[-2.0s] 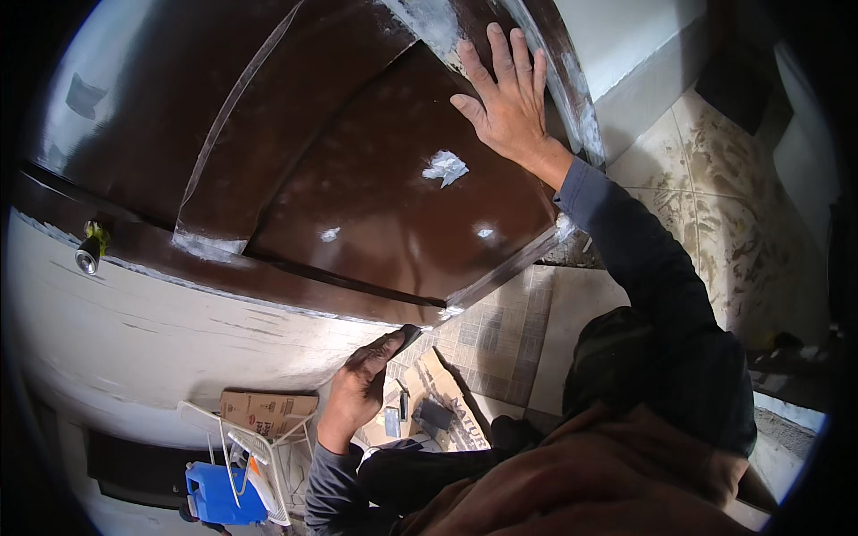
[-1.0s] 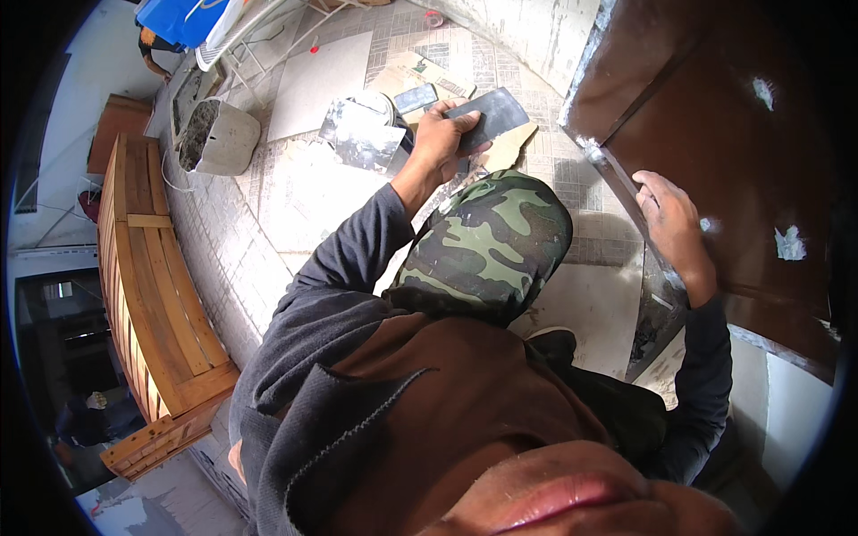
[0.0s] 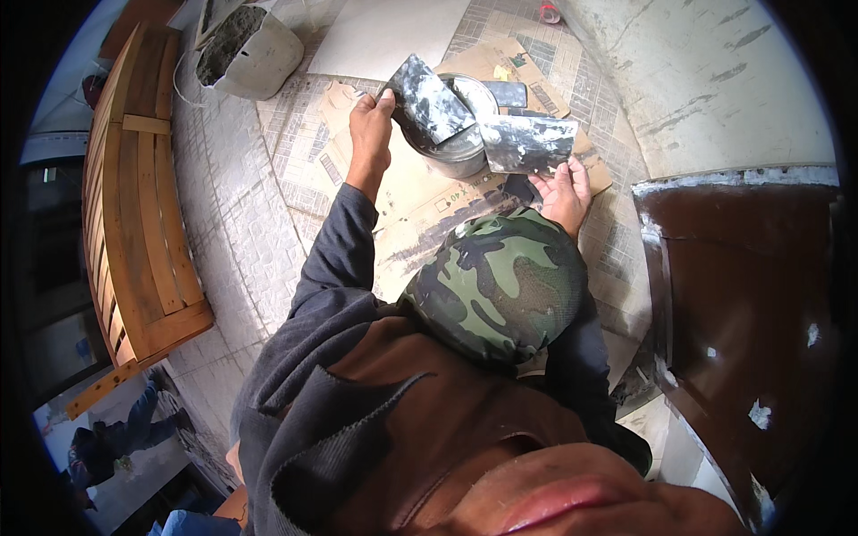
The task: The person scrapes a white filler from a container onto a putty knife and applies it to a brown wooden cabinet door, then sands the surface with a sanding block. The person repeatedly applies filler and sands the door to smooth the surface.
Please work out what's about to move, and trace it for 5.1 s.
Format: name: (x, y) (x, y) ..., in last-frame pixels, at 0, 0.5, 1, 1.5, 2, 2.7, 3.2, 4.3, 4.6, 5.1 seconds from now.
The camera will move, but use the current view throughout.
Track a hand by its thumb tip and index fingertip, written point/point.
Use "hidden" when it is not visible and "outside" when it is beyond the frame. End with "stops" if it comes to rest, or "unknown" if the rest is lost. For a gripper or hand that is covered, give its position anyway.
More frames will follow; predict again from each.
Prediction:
filler-smeared metal scraper blade: (426, 102) (404, 75) (391, 151) (402, 202) (393, 155) (382, 141) (405, 112) (419, 85) (431, 58) (615, 32)
filler-smeared metal scraper blade: (528, 145) (548, 176) (524, 151) (535, 118) (499, 155) (515, 157) (611, 167) (556, 207) (562, 255) (566, 351)
round metal can lid: (449, 113) (414, 94) (397, 149) (397, 175) (405, 190) stops
wooden stirring stick: hidden (467, 117) (460, 122) (459, 125) (453, 129) (461, 134) (512, 91) (482, 121) stops
left hand: (391, 88)/(394, 99) (365, 63)/(366, 67) (385, 176)/(382, 173) (390, 198)/(389, 203) (369, 157)/(371, 148) (362, 141)/(359, 142) (394, 105)/(395, 108) (390, 73)/(403, 74) (411, 53)/(427, 48) (571, 9)/outside
right hand: (563, 166)/(560, 155) (571, 145)/(563, 139) (485, 116)/(482, 111) (484, 112)/(482, 109) (465, 126)/(466, 117) (469, 122)/(481, 120) (562, 80)/(564, 86) (567, 161)/(542, 186) (527, 264)/(522, 272) (562, 320)/(560, 300)

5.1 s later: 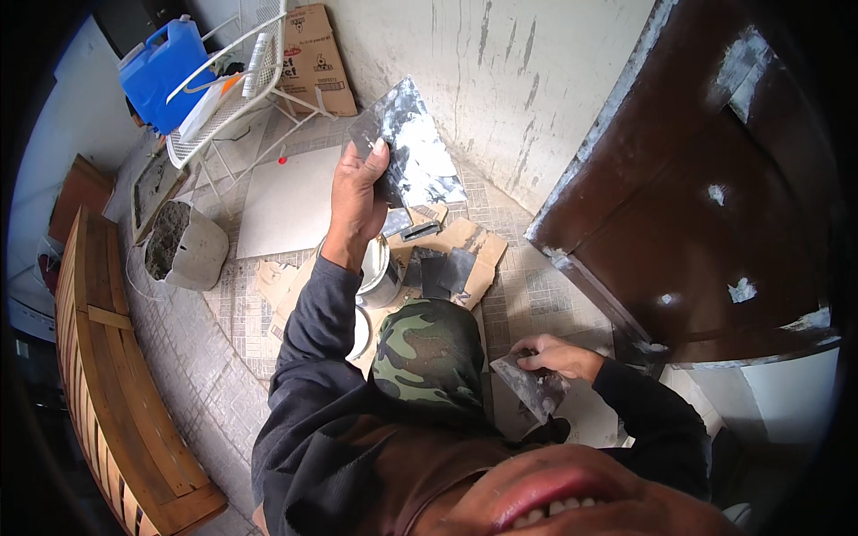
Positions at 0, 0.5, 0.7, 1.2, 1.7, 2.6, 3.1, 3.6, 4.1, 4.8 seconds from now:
filler-smeared metal scraper blade: (409, 145) (614, 199) (651, 212) (701, 263) (681, 245) (662, 246) (666, 264) (664, 263) (688, 297) (696, 258)
filler-smeared metal scraper blade: (527, 385) (650, 271) (687, 293) (752, 337) (778, 368) (799, 349) (786, 356) (800, 348) (755, 351) (770, 360)
left hand: (382, 145)/(388, 130) (612, 182)/(614, 179) (649, 187)/(650, 186) (713, 239)/(709, 237) (686, 213)/(685, 214) (665, 219)/(668, 218) (666, 239)/(671, 239) (665, 238)/(668, 240) (688, 274)/(687, 279) (692, 232)/(701, 233)
right hand: (517, 368)/(510, 355) (667, 281)/(660, 254) (686, 316)/(693, 289) (737, 363)/(733, 344) (767, 388)/(783, 368) (785, 357)/(799, 336) (771, 356)/(788, 336) (785, 354)/(800, 331) (736, 364)/(756, 348) (755, 374)/(778, 359)

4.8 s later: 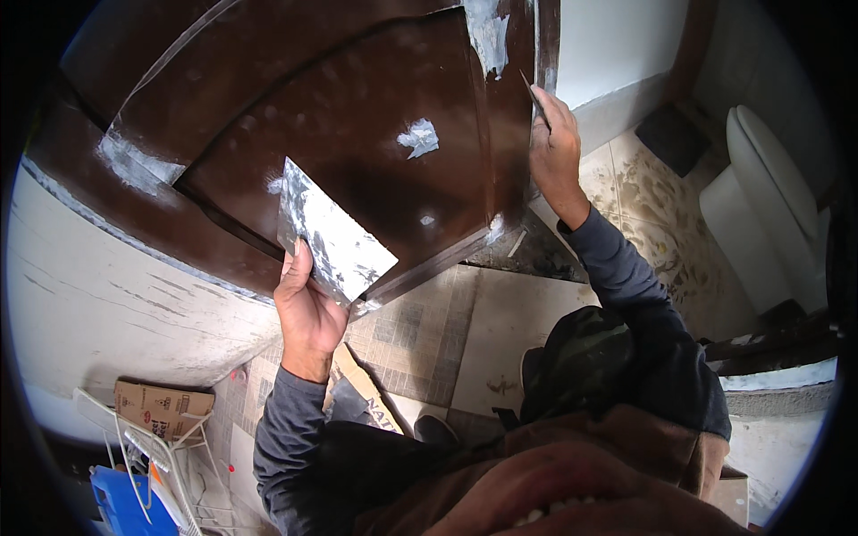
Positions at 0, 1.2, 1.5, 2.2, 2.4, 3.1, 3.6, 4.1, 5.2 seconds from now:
filler-smeared metal scraper blade: (331, 234) (211, 442) outside (263, 520) (266, 514) (295, 501) (285, 483) (271, 492) (268, 514)
filler-smeared metal scraper blade: (534, 95) (219, 441) (259, 481) (286, 481) (286, 481) (279, 459) (285, 467) (278, 479) (253, 477)
left hand: (295, 245)/(308, 222) (193, 445)/(200, 444) outside (266, 529)/(270, 528) (265, 519)/(271, 520) (297, 507)/(300, 505) (282, 495)/(282, 490) (274, 505)/(273, 501) (272, 530)/(270, 528)
right hand: (546, 122)/(535, 81) (252, 405)/(242, 432) (276, 464)/(255, 471) (299, 466)/(281, 469) (300, 471)/(281, 478) (288, 446)/(272, 436) (276, 452)/(272, 448) (277, 457)/(273, 457) (273, 461)/(259, 468)

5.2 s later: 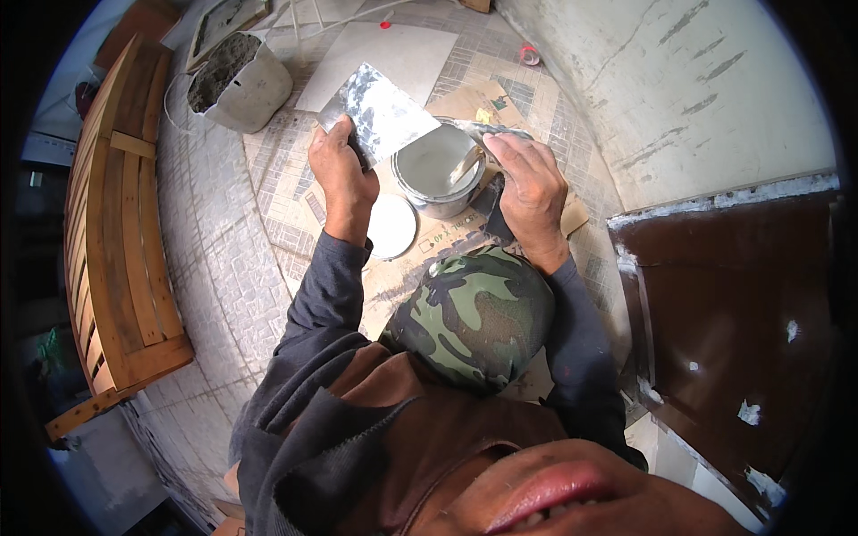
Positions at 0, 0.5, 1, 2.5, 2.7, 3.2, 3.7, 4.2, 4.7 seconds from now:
filler-smeared metal scraper blade: (378, 115) (380, 130) (364, 143) (498, 223) (510, 198) stops
filler-smeared metal scraper blade: (493, 133) (477, 152) (524, 171) (474, 243) (473, 233) stops
round metal can lid: (389, 226) (389, 226) (389, 226) (389, 226) (389, 226) (382, 229) (377, 220) (445, 155) (450, 155)
wooden stirring stick: (464, 165) (464, 165) (464, 165) (435, 167) (451, 167) (451, 167) (451, 167) hidden hidden
dark gray sandpaper piece: (499, 221) (499, 221) (499, 221) (499, 221) (553, 218) (548, 216) (522, 228) (578, 217) (636, 257)
dark gray sandpaper piece: hidden hidden hidden hidden hidden (530, 221) (498, 230) (542, 235) (558, 256)
left hand: (343, 117)/(345, 114) (359, 130)/(357, 129) (351, 142)/(344, 154) (453, 142)/(456, 130) (440, 141)/(444, 126) (359, 217)/(351, 220) (350, 207)/(349, 213) (432, 195)/(431, 192) (457, 200)/(444, 131)
right hand: (504, 155)/(492, 131) (497, 128)/(488, 129) (548, 156)/(546, 143) (506, 225)/(511, 226) (508, 228)/(522, 218) (545, 218)/(558, 211) (517, 201)/(522, 212) (558, 207)/(555, 213) (572, 214)/(567, 219)

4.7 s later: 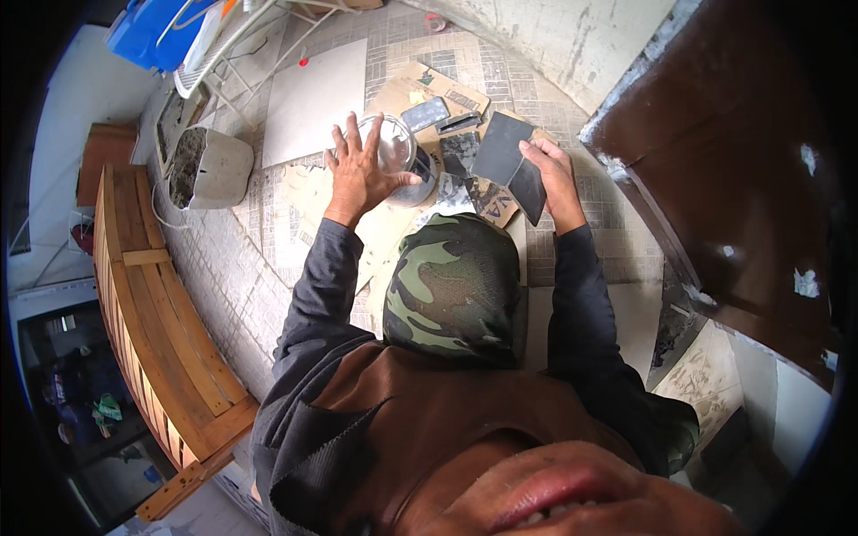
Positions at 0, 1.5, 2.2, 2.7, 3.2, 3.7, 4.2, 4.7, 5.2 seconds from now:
round metal can lid: (382, 147) (366, 157) stops
dark gray sandpaper piece: (501, 149) (557, 120) (545, 113) (550, 164) (530, 112) (546, 115) (544, 133) (546, 142) (523, 139)
dark gray sandpaper piece: (528, 192) (534, 118) (533, 117) (530, 170) (510, 116) hidden hidden hidden hidden
left hand: (412, 183)/(373, 130) (493, 83)/(532, 93) (484, 85)/(550, 96) (491, 96)/(555, 114) (466, 92)/(528, 98) (480, 102)/(551, 111) (482, 109)/(544, 124) (471, 108)/(528, 129) (466, 106)/(517, 126)
right hand: (523, 145)/(521, 152) (525, 155)/(540, 138) (519, 133)/(542, 99) (524, 127)/(541, 95) (501, 143)/(519, 107) (503, 143)/(521, 107) (501, 151)/(514, 115) (496, 151)/(508, 121) (492, 158)/(507, 128)

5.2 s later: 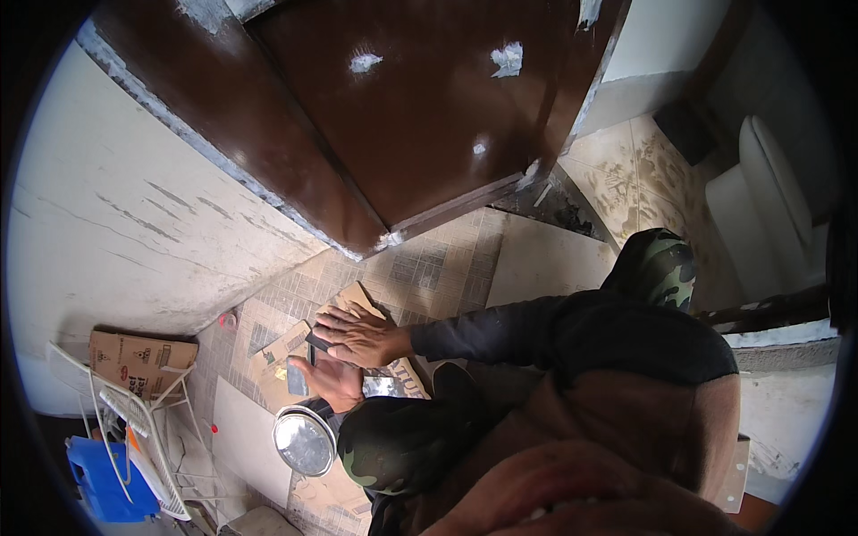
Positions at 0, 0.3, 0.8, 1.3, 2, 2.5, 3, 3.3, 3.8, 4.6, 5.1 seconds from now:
dark gray sandpaper piece: (322, 338) (327, 337) (336, 328) (347, 339) (405, 357) (411, 299) (442, 284) (448, 276) (427, 246) (400, 222) (392, 223)
dark gray sandpaper piece: hidden hidden (329, 342) (345, 354) (346, 365) (357, 361) stops
left hand: (290, 359)/(321, 324) (298, 355)/(329, 322) (301, 356)/(336, 325) (306, 352)/(339, 328) (336, 358)/(330, 354) (355, 273)/(352, 273) (402, 224)/(395, 221) (405, 224)/(382, 230) (408, 248)/(418, 239) (382, 215)/(393, 228) (377, 209)/(381, 225)
right hand: (336, 359)/(320, 333) (336, 365)/(317, 341) (341, 361)/(329, 336) (358, 386)/(339, 347) (416, 355)/(404, 354) (410, 297)/(405, 294) (430, 275)/(424, 272) (436, 269)/(429, 262) (429, 227)/(418, 213) (498, 204)/(490, 191) (493, 202)/(486, 187)

